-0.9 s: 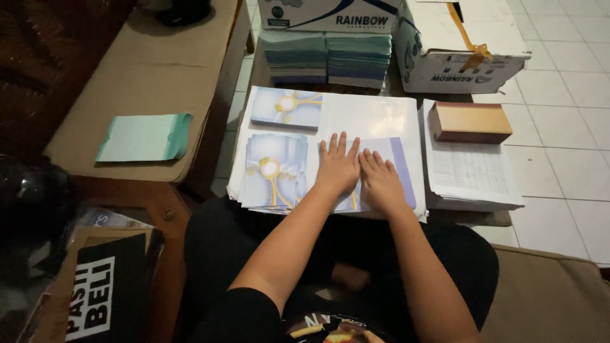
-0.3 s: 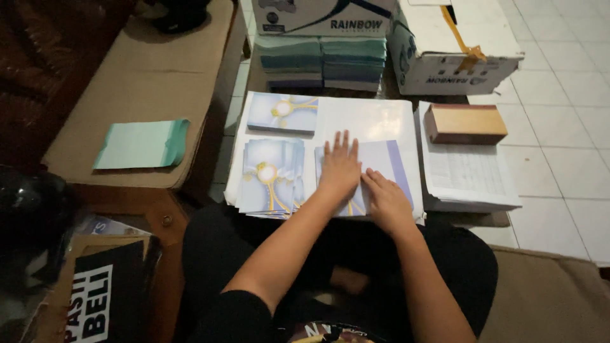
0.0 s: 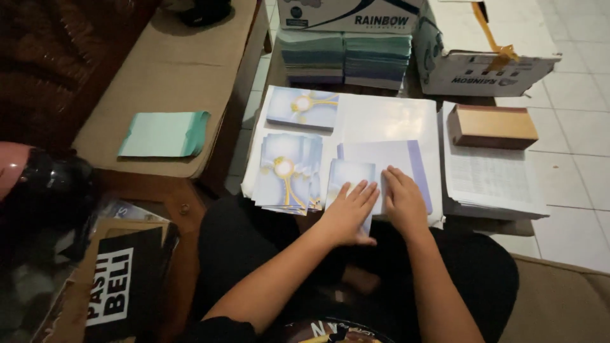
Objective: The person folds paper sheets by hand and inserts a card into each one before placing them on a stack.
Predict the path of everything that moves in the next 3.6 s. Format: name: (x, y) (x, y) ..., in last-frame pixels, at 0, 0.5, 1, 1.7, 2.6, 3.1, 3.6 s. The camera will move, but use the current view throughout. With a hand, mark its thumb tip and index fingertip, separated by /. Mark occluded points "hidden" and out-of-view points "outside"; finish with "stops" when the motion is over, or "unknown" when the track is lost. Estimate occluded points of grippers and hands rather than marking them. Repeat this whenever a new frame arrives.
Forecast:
folded blue paper sheet with gold ornament: (350, 193) (337, 182) (297, 174) stops
lavender paper sheet with purple edge and printed back: (383, 175) (383, 175) (383, 175) (383, 175) (385, 177) (370, 172) (354, 177)
left hand: (372, 246)/(378, 192) (334, 206)/(348, 187) (321, 215)/(315, 182) (382, 187)/(381, 163) (381, 188)/(378, 164) (382, 197)/(378, 165) (367, 182)/(368, 159)
right hand: (390, 191)/(383, 172) (389, 189)/(387, 170) (385, 189)/(384, 171) (391, 186)/(400, 169) (409, 188)/(427, 176) (384, 191)/(376, 176) (375, 194)/(375, 180)

